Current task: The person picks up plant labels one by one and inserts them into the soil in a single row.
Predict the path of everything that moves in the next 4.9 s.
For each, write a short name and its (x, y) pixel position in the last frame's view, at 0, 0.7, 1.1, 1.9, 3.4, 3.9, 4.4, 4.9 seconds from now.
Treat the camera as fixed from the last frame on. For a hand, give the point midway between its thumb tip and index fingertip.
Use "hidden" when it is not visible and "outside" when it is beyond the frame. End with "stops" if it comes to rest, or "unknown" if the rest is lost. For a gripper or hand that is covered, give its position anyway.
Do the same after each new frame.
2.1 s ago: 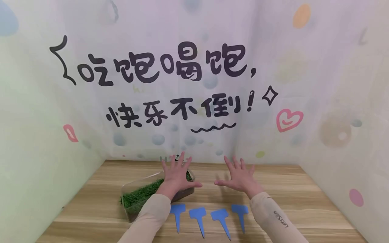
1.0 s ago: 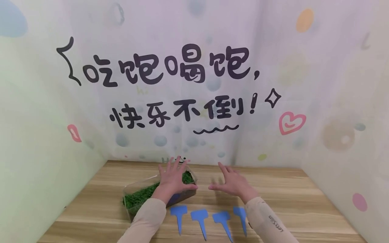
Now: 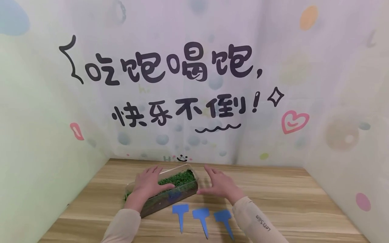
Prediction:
clear planter with soil and grass: (162, 192) (162, 192) (162, 192) (172, 187) (211, 182) stops
left hand: (167, 176) (150, 186) (142, 188) (147, 182) (187, 171) (185, 167) (182, 167) (182, 167)
right hand: (200, 178) (193, 180) (192, 178) (202, 179) (241, 183) (243, 186) (241, 186) (238, 179)

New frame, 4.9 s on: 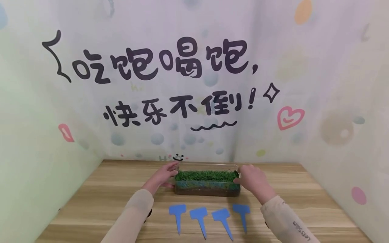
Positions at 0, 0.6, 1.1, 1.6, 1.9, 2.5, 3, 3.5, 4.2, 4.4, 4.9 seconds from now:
right hand: (235, 178) (229, 178) (224, 178) (217, 183) (211, 185) (200, 194) (195, 200) (189, 203) (182, 205) (180, 207) (180, 212)

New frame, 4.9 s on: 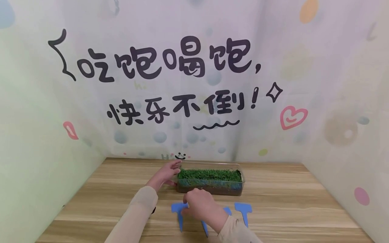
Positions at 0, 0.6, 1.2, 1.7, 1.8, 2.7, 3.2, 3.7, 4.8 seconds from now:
right hand: (182, 210) (181, 213) (180, 215) (180, 217) (180, 217) (180, 219) (180, 220) (180, 220) (183, 213)

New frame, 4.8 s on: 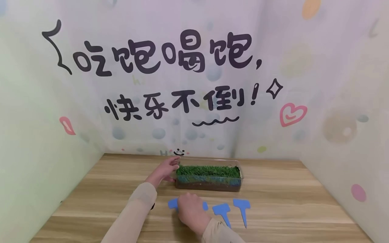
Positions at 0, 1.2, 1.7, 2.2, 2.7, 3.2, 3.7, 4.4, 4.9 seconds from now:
blue T-shaped plant label: (175, 205) (175, 195) (176, 186) (180, 179) (182, 175) (183, 172) (184, 167) (188, 161) (190, 157)
right hand: (182, 209) (179, 205) (178, 196) (180, 188) (181, 183) (183, 180) (184, 175) (188, 168) (189, 163)

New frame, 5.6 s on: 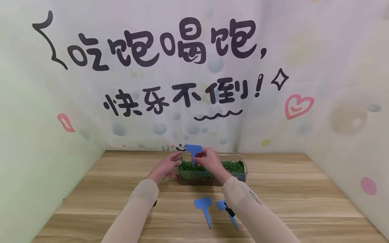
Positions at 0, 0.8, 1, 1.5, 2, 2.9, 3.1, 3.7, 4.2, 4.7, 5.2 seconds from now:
blue T-shaped plant label: (193, 152) (189, 156) (190, 156) (187, 156) (187, 158) (187, 161) stops
right hand: (192, 157) (189, 158) (189, 157) (187, 158) (187, 158) (188, 162) (188, 162) (187, 159) (193, 154) (198, 154) (202, 160)

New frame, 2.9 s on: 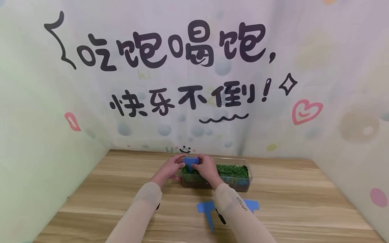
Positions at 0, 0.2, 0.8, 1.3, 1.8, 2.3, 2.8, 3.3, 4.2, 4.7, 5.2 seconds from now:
right hand: (192, 165) (192, 165) (191, 161) (198, 157) (202, 157) (206, 164) (205, 191) (208, 213) (207, 222) unknown

